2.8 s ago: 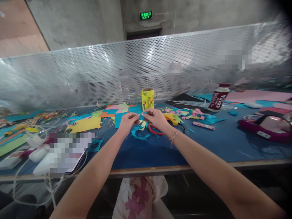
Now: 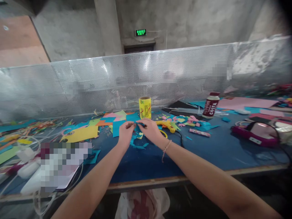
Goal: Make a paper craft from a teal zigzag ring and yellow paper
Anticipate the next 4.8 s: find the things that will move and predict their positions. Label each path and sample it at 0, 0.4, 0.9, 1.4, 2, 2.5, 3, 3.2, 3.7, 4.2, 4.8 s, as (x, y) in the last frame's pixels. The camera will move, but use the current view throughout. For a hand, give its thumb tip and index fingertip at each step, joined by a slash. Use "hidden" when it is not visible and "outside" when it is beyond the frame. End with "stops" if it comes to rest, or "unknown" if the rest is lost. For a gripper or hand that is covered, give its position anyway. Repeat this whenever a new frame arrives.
right hand: (139, 124)/(135, 123) (139, 124)/(134, 122) (139, 126)/(134, 124) (139, 127)/(134, 125) (140, 126)/(134, 124) (138, 131)/(132, 126) (136, 132)/(132, 128) stops

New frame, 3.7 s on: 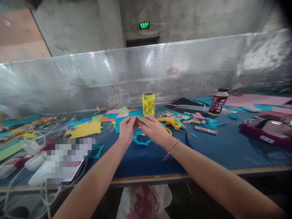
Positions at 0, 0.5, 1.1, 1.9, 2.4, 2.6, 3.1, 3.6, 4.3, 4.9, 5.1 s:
small teal paper piece: (136, 119) (136, 119) (136, 119) (138, 120) (140, 121) (140, 122) (140, 122) (140, 122) (140, 122) (145, 120) (144, 119)
left hand: (137, 117)/(138, 119) (137, 117)/(138, 118) (137, 117)/(138, 118) (136, 117)/(139, 118) (137, 118)/(141, 118) (138, 118)/(140, 119) (138, 118)/(140, 121) (140, 119)/(141, 119) (139, 118)/(140, 122) (146, 125)/(145, 126) (144, 120)/(143, 123)
right hand: (140, 128)/(135, 123) (140, 128)/(135, 122) (140, 128)/(135, 123) (145, 119)/(140, 118) (142, 122)/(141, 126) (141, 123)/(142, 126) (141, 122)/(144, 127) (141, 122)/(144, 128) (141, 124)/(143, 128) (146, 119)/(147, 112) (145, 121)/(145, 114)

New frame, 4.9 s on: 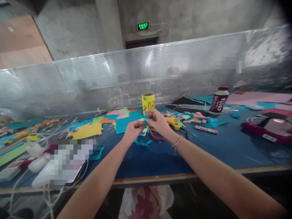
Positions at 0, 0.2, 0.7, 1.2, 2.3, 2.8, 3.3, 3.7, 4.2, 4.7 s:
small teal paper piece: (145, 121) (144, 120) (142, 121) (141, 121) (138, 120) (142, 124) (140, 123) (141, 123) (139, 122) (129, 117)
left hand: (146, 126)/(145, 126) (144, 121)/(143, 123) (142, 120)/(140, 120) (141, 119)/(140, 120) (136, 117)/(136, 120) (143, 122)/(141, 123) (142, 120)/(139, 121) (142, 120)/(139, 122) (139, 119)/(137, 123) (128, 115)/(128, 120)
right hand: (146, 119)/(146, 113) (144, 121)/(144, 115) (143, 123)/(142, 117) (142, 124)/(142, 118) (142, 125)/(142, 119) (148, 125)/(143, 119) (139, 124)/(145, 126) (141, 123)/(145, 127) (139, 124)/(145, 128) (142, 124)/(145, 128)

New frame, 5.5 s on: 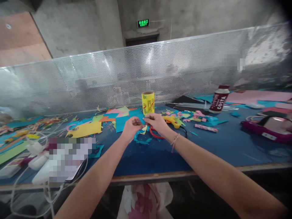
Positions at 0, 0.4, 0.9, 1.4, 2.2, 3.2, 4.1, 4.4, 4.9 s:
small teal paper piece: (143, 121) (142, 119) (143, 121) (134, 119) (134, 121) (141, 121) stops
left hand: (146, 127)/(140, 122) (141, 118)/(139, 119) (143, 122)/(140, 120) (137, 117)/(132, 119) (139, 120)/(133, 121) (142, 119)/(140, 121) (138, 122)/(137, 119) (140, 121)/(138, 119) (138, 120)/(137, 117)
right hand: (142, 118)/(145, 121) (144, 118)/(143, 117) (146, 118)/(142, 119) (153, 131)/(153, 128) (153, 128)/(154, 124) (141, 123)/(144, 125) (144, 121)/(143, 118) stops

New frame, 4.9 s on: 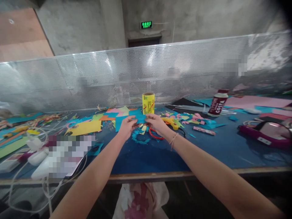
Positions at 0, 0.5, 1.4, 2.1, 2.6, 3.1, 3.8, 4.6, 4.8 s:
small teal paper piece: (141, 119) (142, 120) (142, 120) (141, 120) (141, 120) (141, 121) (142, 122) (131, 114) (129, 113)
red-handled scissors: (155, 134) (155, 134) (155, 134) (155, 134) (155, 134) (155, 134) (155, 134) (155, 129) (152, 124)
left hand: (139, 120)/(137, 117) (139, 121)/(138, 117) (142, 120)/(138, 119) (140, 120)/(138, 119) (143, 122)/(141, 122) (139, 120)/(138, 123) (142, 126)/(141, 124) (134, 116)/(131, 118) (132, 114)/(129, 116)
right hand: (144, 119)/(144, 117) (145, 119)/(145, 116) (143, 119)/(142, 117) (142, 120)/(142, 117) (141, 122)/(143, 123) (142, 122)/(142, 122) (144, 121)/(140, 116) (155, 129)/(154, 126) (147, 123)/(148, 118)

